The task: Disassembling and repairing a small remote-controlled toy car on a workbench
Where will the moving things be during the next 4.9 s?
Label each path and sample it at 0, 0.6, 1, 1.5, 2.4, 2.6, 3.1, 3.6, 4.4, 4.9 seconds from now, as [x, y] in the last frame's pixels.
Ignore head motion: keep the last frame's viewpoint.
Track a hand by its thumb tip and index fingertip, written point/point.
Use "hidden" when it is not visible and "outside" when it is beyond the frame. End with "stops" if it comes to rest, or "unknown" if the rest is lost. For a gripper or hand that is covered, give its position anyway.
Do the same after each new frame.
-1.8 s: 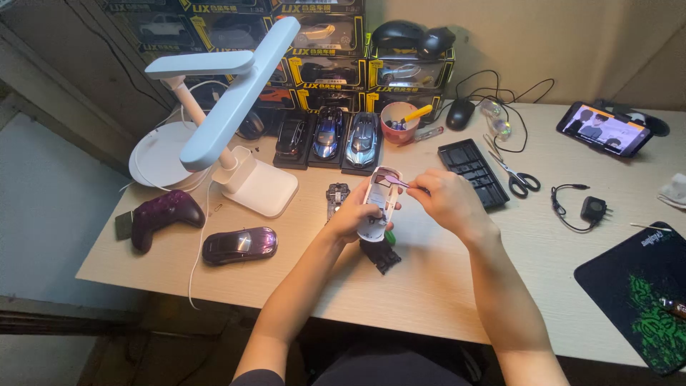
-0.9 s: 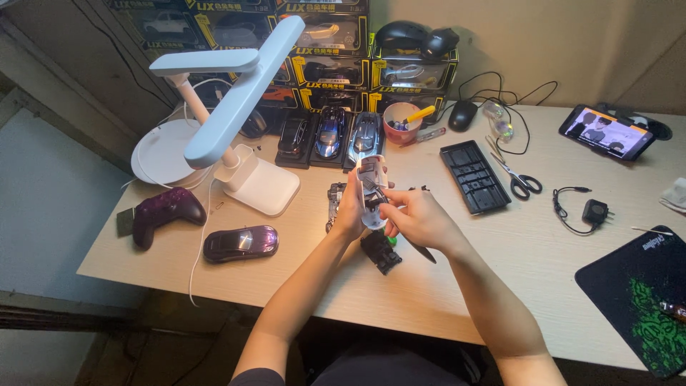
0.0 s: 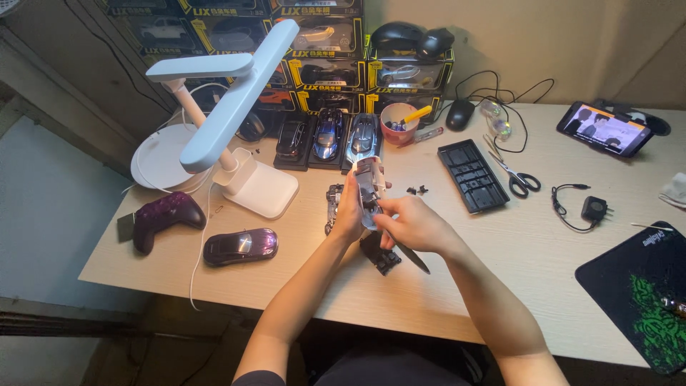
white toy car body shell: [371, 193] [369, 190] [369, 190] [368, 191] [368, 191] [374, 193] [374, 194] [371, 195] [379, 199] [421, 202]
purple and black toothbrush: [401, 242] [386, 202] [388, 205] [388, 203] [395, 186] [387, 198] [385, 202] [400, 193] [414, 197] [507, 185]
left hand: [351, 173]/[365, 160] [348, 174]/[363, 164] [346, 173]/[363, 162] [346, 172]/[363, 162] [346, 173]/[363, 162] [353, 175]/[372, 165] [351, 174]/[372, 165] [347, 172]/[371, 160] [365, 176]/[380, 172] [422, 208]/[419, 193]
right hand: [376, 220]/[373, 223] [381, 211]/[381, 201] [389, 215]/[385, 205] [392, 213]/[390, 202] [383, 200]/[382, 190] [375, 208]/[382, 205] [376, 207]/[388, 209] [391, 198]/[399, 182] [412, 202]/[412, 207] [494, 185]/[498, 204]

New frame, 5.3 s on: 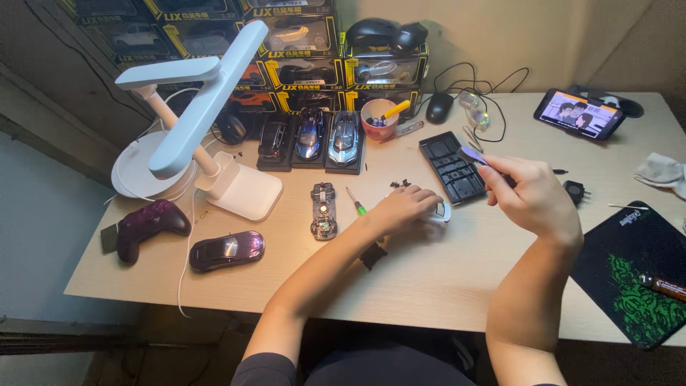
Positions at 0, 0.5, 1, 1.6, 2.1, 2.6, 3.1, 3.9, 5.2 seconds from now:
white toy car body shell: [433, 211] [428, 220] [428, 222] [413, 221] stops
purple and black toothbrush: [497, 172] [458, 191] [457, 193] [452, 179] [409, 180] [362, 190] [364, 190] [365, 188] [399, 168]
toy car chassis with wiring: [324, 211] [324, 211] [324, 211] [327, 204] [336, 187] [334, 184] [336, 184] [339, 187] [331, 187]
left hand: [428, 220]/[440, 202] [433, 238]/[444, 216] [432, 242]/[447, 216] [353, 228]/[312, 206] [347, 213]/[324, 180] [351, 205]/[325, 170] [356, 209]/[330, 172] [364, 210]/[335, 179] [355, 205]/[330, 174]
right hand: [482, 170]/[488, 190] [449, 194]/[436, 190] [451, 196]/[442, 196] [456, 183]/[450, 163] [419, 186]/[395, 174] [369, 193]/[350, 187] [374, 198]/[356, 190] [370, 198]/[360, 180] [394, 172]/[388, 167]

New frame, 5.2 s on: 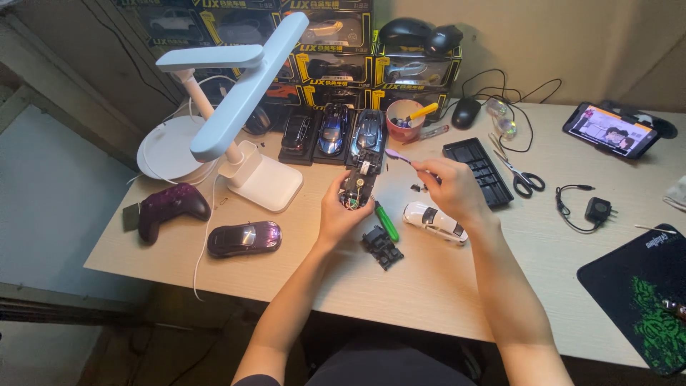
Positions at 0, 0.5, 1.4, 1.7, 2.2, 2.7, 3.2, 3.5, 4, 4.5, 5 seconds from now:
purple and black toothbrush: [423, 169] [417, 171] [423, 169] [419, 172] [422, 173] [420, 173] [418, 168] [421, 168] [427, 167] [468, 168] [504, 168]
toy car chassis with wiring: [360, 182] [363, 183] [368, 191] [368, 192] [370, 193] [360, 185] [374, 197] [375, 195] [373, 192] [355, 195] [353, 198]
left hand: [374, 203]/[351, 171] [374, 206]/[355, 171] [373, 211]/[363, 174] [376, 212]/[366, 175] [377, 213]/[367, 176] [368, 206]/[354, 174] [378, 220]/[372, 183] [377, 215]/[369, 181] [371, 211]/[364, 178] [347, 215]/[332, 189] [344, 217]/[331, 199]
right hand: [417, 173]/[412, 168] [414, 174]/[408, 169] [424, 174]/[418, 166] [415, 177]/[409, 169] [419, 179]/[415, 172] [417, 178]/[414, 172] [422, 171]/[414, 167] [431, 172]/[421, 169] [430, 171]/[422, 166] [468, 181]/[465, 165] [502, 179]/[500, 159]

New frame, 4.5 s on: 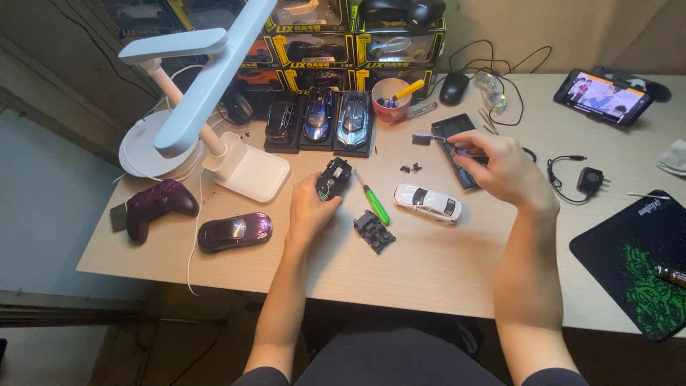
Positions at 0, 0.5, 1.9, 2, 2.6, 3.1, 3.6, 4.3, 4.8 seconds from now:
purple and black toothbrush: [454, 146] [491, 144] [481, 155] [479, 154] [423, 147] [422, 140] [422, 146] [423, 152] [402, 160]
toy car chassis with wiring: [333, 180] [333, 184] [337, 196] stops
black toy car interior piece: [374, 232] [374, 232] [377, 227] [378, 207] [367, 138] [375, 146] [369, 146] [362, 143] [370, 141]
left hand: [336, 201]/[320, 175] [334, 203]/[320, 185] [381, 243]/[381, 217] [383, 221]/[380, 200] [359, 109]/[391, 119] [367, 120]/[401, 131] [359, 118]/[393, 134] [350, 113]/[388, 124] [352, 117]/[384, 124]
right hand: [456, 159]/[451, 142] [489, 154]/[487, 134] [480, 167]/[473, 152] [478, 166]/[471, 150] [414, 153]/[409, 130] [416, 144]/[410, 128] [415, 149]/[413, 142] [417, 159]/[415, 149] [402, 171]/[397, 168]

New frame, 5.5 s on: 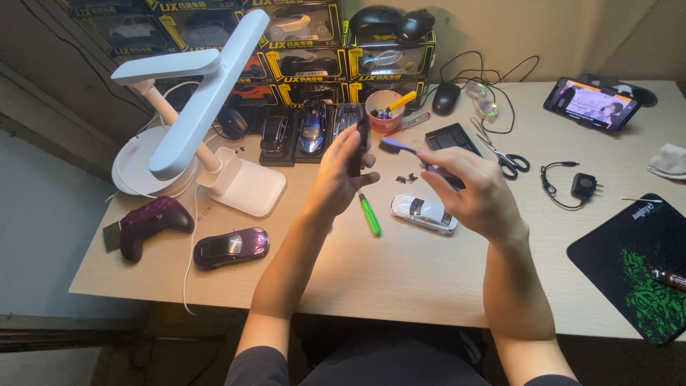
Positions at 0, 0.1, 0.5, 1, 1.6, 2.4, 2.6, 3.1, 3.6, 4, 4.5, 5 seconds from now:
purple and black toothbrush: [429, 164] [432, 158] [421, 156] [416, 167] [417, 164] [421, 166] [422, 171] [441, 189] [420, 232] [406, 199] [394, 170] [382, 175]
black toy car interior piece: [360, 148] [363, 143] [367, 151] [366, 151] [376, 160] [375, 185] [362, 186] [373, 216] [368, 266] [371, 220] [363, 188] [355, 180]
left hand: [356, 134]/[366, 126] [374, 145]/[371, 131] [396, 168]/[370, 131] [394, 165]/[369, 133] [406, 180]/[384, 146] [363, 174]/[371, 174] [355, 172]/[366, 172] [353, 206]/[382, 196] [349, 253]/[381, 242] [352, 206]/[383, 202] [344, 176]/[375, 172] [338, 168]/[362, 162]
right hand: [421, 174]/[419, 159] [426, 168]/[421, 150] [422, 163]/[414, 157] [414, 176]/[407, 169] [416, 172]/[407, 158] [424, 172]/[408, 160] [425, 178]/[409, 164] [447, 206]/[430, 180] [422, 245]/[406, 224] [417, 216]/[400, 195] [398, 179]/[380, 168] [384, 183]/[370, 176]

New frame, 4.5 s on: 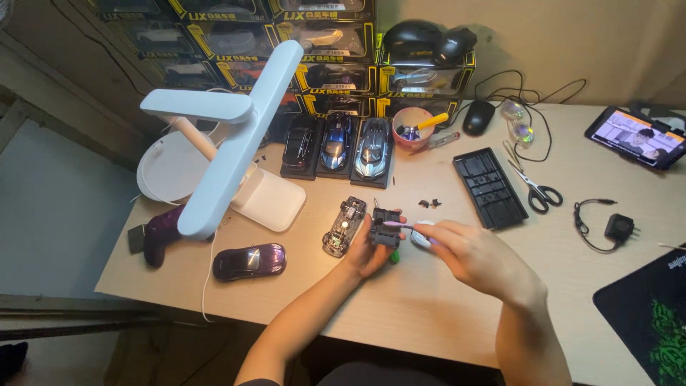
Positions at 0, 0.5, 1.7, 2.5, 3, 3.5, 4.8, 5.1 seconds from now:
purple and black toothbrush: [427, 235] [412, 231] [448, 269] [457, 274] [458, 274] [458, 275] [462, 283] [462, 283]
black toy car interior piece: [386, 227] [379, 219] [352, 208] [334, 221] [344, 222] [340, 227] [349, 232] [371, 246]
left hand: [367, 215]/[399, 211] [362, 207]/[387, 200] [336, 198]/[357, 190] [345, 230]/[326, 206] [353, 231]/[338, 216] [349, 224]/[332, 208] [356, 222]/[330, 236] [359, 246]/[333, 262]
right hand: [430, 245]/[412, 231] [413, 239]/[400, 230] [447, 273]/[437, 260] [450, 278]/[442, 275] [452, 279]/[443, 275] [450, 281]/[443, 276] [373, 280]/[385, 244] [369, 261]/[369, 228]

